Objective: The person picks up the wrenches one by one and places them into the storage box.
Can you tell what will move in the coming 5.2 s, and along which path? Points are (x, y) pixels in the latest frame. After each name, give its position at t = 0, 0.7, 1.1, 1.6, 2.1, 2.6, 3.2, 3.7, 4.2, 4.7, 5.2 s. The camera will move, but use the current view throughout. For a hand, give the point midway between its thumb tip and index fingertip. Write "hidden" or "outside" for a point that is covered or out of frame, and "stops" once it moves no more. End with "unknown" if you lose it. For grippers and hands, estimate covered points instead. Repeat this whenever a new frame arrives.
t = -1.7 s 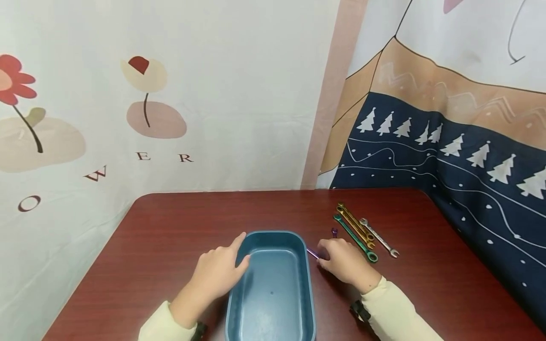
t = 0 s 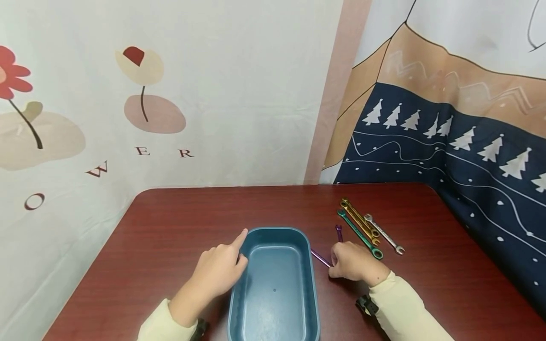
smaller purple wrench: (322, 260) (325, 249) (325, 246) (321, 237) (309, 244) (291, 256) (274, 259) (263, 269) (259, 276) (256, 286) (255, 290)
right hand: (327, 273) (329, 266) (328, 260) (320, 254) (306, 261) (290, 274) (271, 277) (259, 285) (255, 293) (254, 310) (253, 317)

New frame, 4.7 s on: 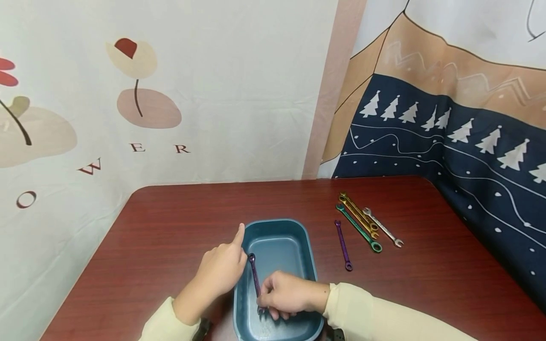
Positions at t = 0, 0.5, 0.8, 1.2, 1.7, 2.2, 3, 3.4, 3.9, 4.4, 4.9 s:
right hand: (255, 308) (254, 316) (254, 317) (253, 318) (253, 318) (253, 317) (253, 318) (252, 315) (251, 306) (266, 284) (288, 264)

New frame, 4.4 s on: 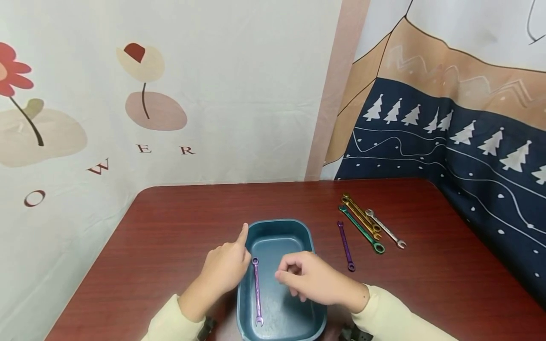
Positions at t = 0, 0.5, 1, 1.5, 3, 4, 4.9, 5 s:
right hand: (270, 282) (291, 263) (311, 242) (326, 238) (338, 244) stops

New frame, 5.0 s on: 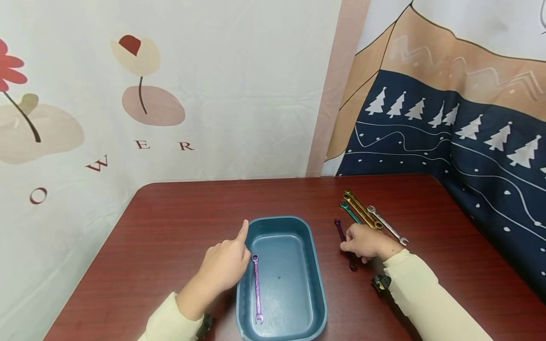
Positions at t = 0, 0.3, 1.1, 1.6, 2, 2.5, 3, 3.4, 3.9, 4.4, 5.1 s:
larger purple wrench: (345, 242) (346, 244) (348, 244) (341, 240) (336, 233) (330, 235) (321, 241) (314, 244) (303, 246) (287, 254) (272, 270)
right hand: (340, 248) (342, 247) (342, 247) (335, 241) (330, 237) (324, 240) (313, 245) (306, 248) (295, 252) (280, 262) (266, 276)

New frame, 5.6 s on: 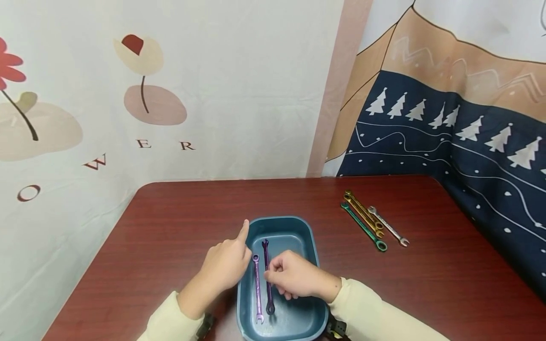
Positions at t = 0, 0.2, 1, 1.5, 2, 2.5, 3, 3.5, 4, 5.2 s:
larger purple wrench: (268, 276) (267, 278) (270, 285) stops
right hand: (263, 284) (262, 286) (264, 291) (264, 293) (265, 295) (264, 294) (262, 292) (261, 286) (260, 280) (293, 250)

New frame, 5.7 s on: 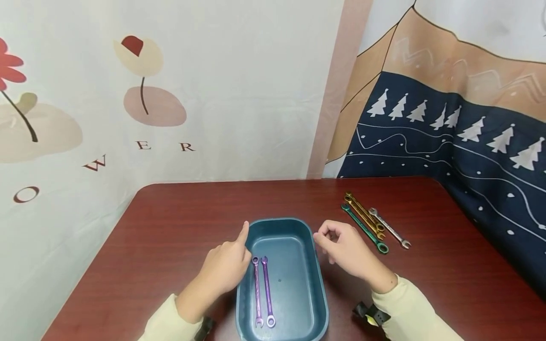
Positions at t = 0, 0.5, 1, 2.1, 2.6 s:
right hand: (309, 242) (326, 233) (340, 227) (357, 230) (359, 234)

